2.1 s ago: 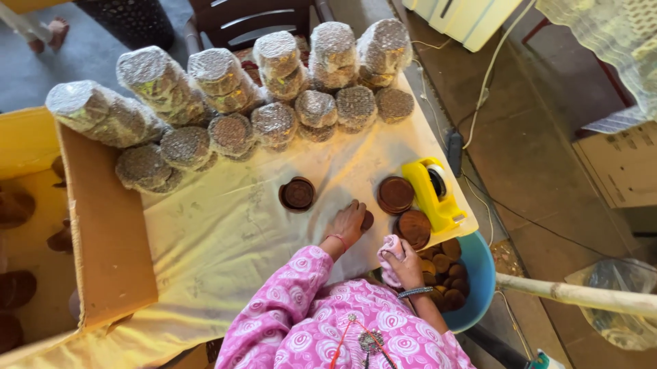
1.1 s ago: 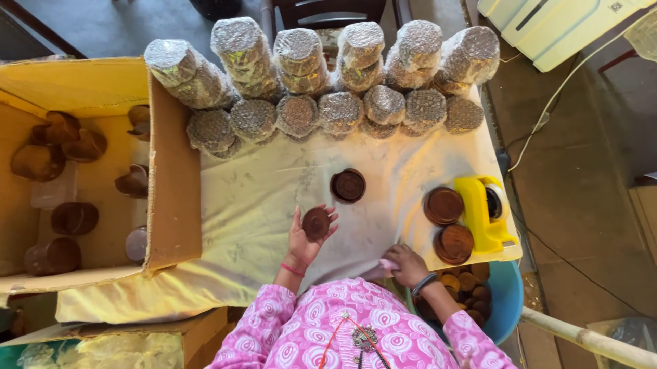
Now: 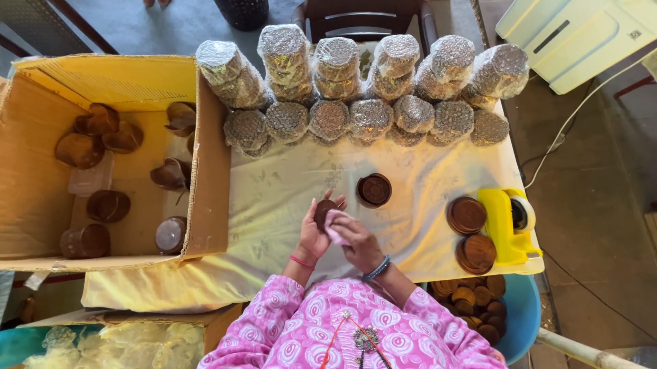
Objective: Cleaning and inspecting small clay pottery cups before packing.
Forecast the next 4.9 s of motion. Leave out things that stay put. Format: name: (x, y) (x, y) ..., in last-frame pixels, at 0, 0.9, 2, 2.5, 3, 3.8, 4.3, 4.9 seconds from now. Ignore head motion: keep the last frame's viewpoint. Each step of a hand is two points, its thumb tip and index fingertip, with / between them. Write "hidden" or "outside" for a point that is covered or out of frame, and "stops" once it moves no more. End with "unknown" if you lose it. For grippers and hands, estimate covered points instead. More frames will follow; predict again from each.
small round brown clay dish: (326, 214) (324, 218) (325, 218) (322, 216) (326, 215) (347, 229) (369, 194) (386, 193)
pink wiping cloth: (337, 227) (324, 217) (331, 213) (326, 201) (344, 204) (364, 227) (399, 253) (425, 257)
round brown holder with stacked dishes: (374, 190) (374, 190) (374, 190) (374, 190) (374, 190) (374, 190) (374, 190) (387, 195)
left hand: (313, 200)/(331, 190) (315, 202)/(331, 193) (314, 198)/(334, 194) (305, 197)/(331, 189) (313, 198)/(330, 192) (343, 214)/(342, 219) (365, 193)/(364, 195) (388, 209)/(378, 183)
right hand: (343, 240)/(331, 225) (325, 233)/(321, 210) (333, 228)/(329, 206) (328, 217)/(322, 197) (346, 218)/(343, 199) (361, 222)/(362, 213) (400, 246)/(403, 238) (426, 250)/(427, 245)

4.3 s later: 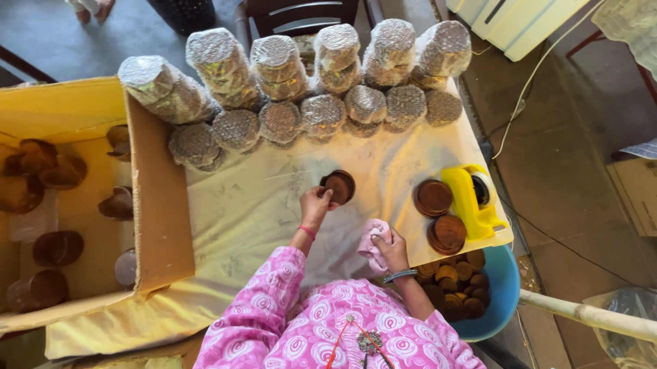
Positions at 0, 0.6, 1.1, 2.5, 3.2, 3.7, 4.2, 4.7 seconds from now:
small round brown clay dish: (335, 189) (351, 186) (350, 185) (355, 184) (345, 190) stops
pink wiping cloth: (374, 243) (400, 243) (407, 234) (388, 231) stops
round brown holder with stacked dishes: (340, 187) (354, 187) (352, 186) (352, 188) (344, 192) stops
left hand: (331, 188)/(331, 190) (356, 201)/(341, 176) (357, 201)/(341, 167) (355, 212)/(326, 185) (349, 215)/(327, 192) (348, 210)/(326, 187) (344, 215)/(319, 185) (343, 214)/(321, 186)
right hand: (373, 236)/(375, 228) (400, 236)/(400, 231) (401, 233)/(407, 223) (370, 179)/(368, 175) (355, 204)/(338, 175) (362, 189)/(360, 178) (349, 199)/(352, 172) (360, 207)/(365, 180)

